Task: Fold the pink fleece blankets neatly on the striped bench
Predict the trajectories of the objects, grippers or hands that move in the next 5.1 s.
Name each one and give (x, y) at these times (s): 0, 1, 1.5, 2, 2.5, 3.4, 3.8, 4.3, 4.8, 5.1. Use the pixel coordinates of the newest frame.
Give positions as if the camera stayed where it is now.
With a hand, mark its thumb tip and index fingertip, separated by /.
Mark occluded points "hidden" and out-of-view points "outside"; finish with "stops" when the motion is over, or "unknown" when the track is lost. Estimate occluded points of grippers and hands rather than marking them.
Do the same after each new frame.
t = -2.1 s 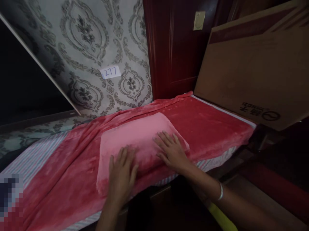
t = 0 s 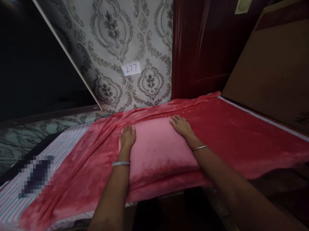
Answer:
left hand: (133, 129)/(131, 127) (165, 167)/(167, 153) (166, 167)/(166, 153) (161, 181)/(157, 164) (161, 181)/(157, 164) (139, 180)/(136, 166) (137, 177)/(135, 164) (135, 177)/(136, 163) (179, 132)/(181, 124) (181, 124)/(180, 117)
right hand: (171, 120)/(171, 117) (153, 133)/(149, 126) (155, 127)/(154, 122) (137, 143)/(133, 135) (137, 134)/(136, 127) (118, 144)/(117, 136) (118, 138)/(117, 131) (162, 155)/(157, 143) (169, 162)/(165, 148) (171, 163)/(166, 148)

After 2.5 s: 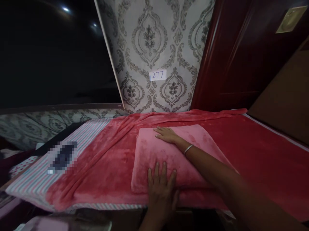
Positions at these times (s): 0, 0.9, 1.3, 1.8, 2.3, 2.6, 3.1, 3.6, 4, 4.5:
left hand: (178, 189)/(175, 170) (154, 182)/(155, 168) (152, 178)/(155, 165) (151, 179)/(154, 164) (202, 143)/(203, 135) (201, 135)/(200, 126) (201, 131)/(199, 124) (201, 130)/(198, 122) (188, 126)/(187, 122) (182, 136)/(181, 128)
right hand: (155, 136)/(153, 129) (136, 142)/(135, 135) (136, 136)/(135, 130) (183, 162)/(177, 149) (188, 172)/(184, 156) (190, 173)/(186, 156) (196, 172)/(192, 153) (206, 167)/(205, 152) (191, 165)/(186, 150) (179, 171)/(174, 155)

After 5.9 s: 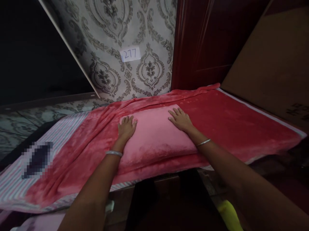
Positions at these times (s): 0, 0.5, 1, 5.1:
folded pink fleece blanket: (155, 135) (155, 135) (155, 135) (150, 137)
left hand: (135, 121)/(132, 116) (148, 152)/(149, 137) (148, 156)/(149, 140) (124, 116)/(120, 108)
right hand: (169, 117)/(169, 111) (170, 138)/(165, 129) (171, 137)/(166, 129) (164, 111)/(165, 102)

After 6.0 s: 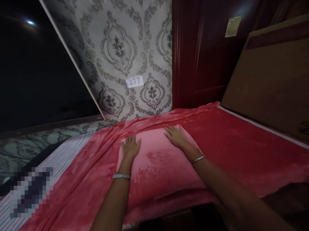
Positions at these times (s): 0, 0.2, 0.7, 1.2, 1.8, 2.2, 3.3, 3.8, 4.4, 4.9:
left hand: (139, 140)/(134, 136) (139, 139)/(133, 133) (169, 192)/(171, 169) (170, 192)/(171, 169) (150, 195)/(149, 177) (151, 195)/(150, 177) (150, 193)/(148, 175) (147, 190)/(147, 173) (180, 151)/(184, 144) (181, 131)/(180, 127)
right hand: (165, 133)/(165, 128) (165, 132)/(164, 127) (151, 143)/(146, 136) (151, 138)/(149, 132) (133, 152)/(129, 145) (134, 143)/(134, 137) (121, 152)/(120, 144) (157, 164)/(153, 150) (178, 174)/(173, 156) (179, 177)/(174, 157)

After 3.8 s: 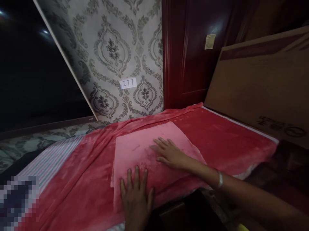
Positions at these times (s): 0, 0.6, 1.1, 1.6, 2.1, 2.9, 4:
left hand: (146, 186)/(146, 169) (175, 145)/(177, 139) (174, 129)/(172, 125) (172, 127)/(172, 124) (179, 136)/(180, 130) (176, 126)/(174, 124) (168, 132)/(166, 127)
right hand: (155, 159)/(150, 147) (173, 167)/(168, 151) (175, 169)/(170, 152) (175, 169)/(169, 152) (179, 164)/(173, 150) (180, 168)/(176, 152) (172, 172)/(164, 158)

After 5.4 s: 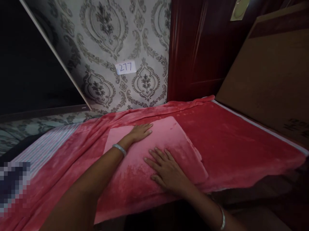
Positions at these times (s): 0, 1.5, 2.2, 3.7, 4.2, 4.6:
folded pink fleece blanket: (149, 157) (149, 157) (149, 157) (145, 156) (146, 156) (145, 148)
left hand: (151, 131)/(153, 125) (140, 135)/(142, 128) (134, 140)/(137, 131) unknown
right hand: (152, 175)/(144, 160) (131, 186)/(125, 169) (118, 190)/(113, 175) (177, 130)/(175, 126) (174, 126)/(171, 133) (174, 118)/(174, 118)

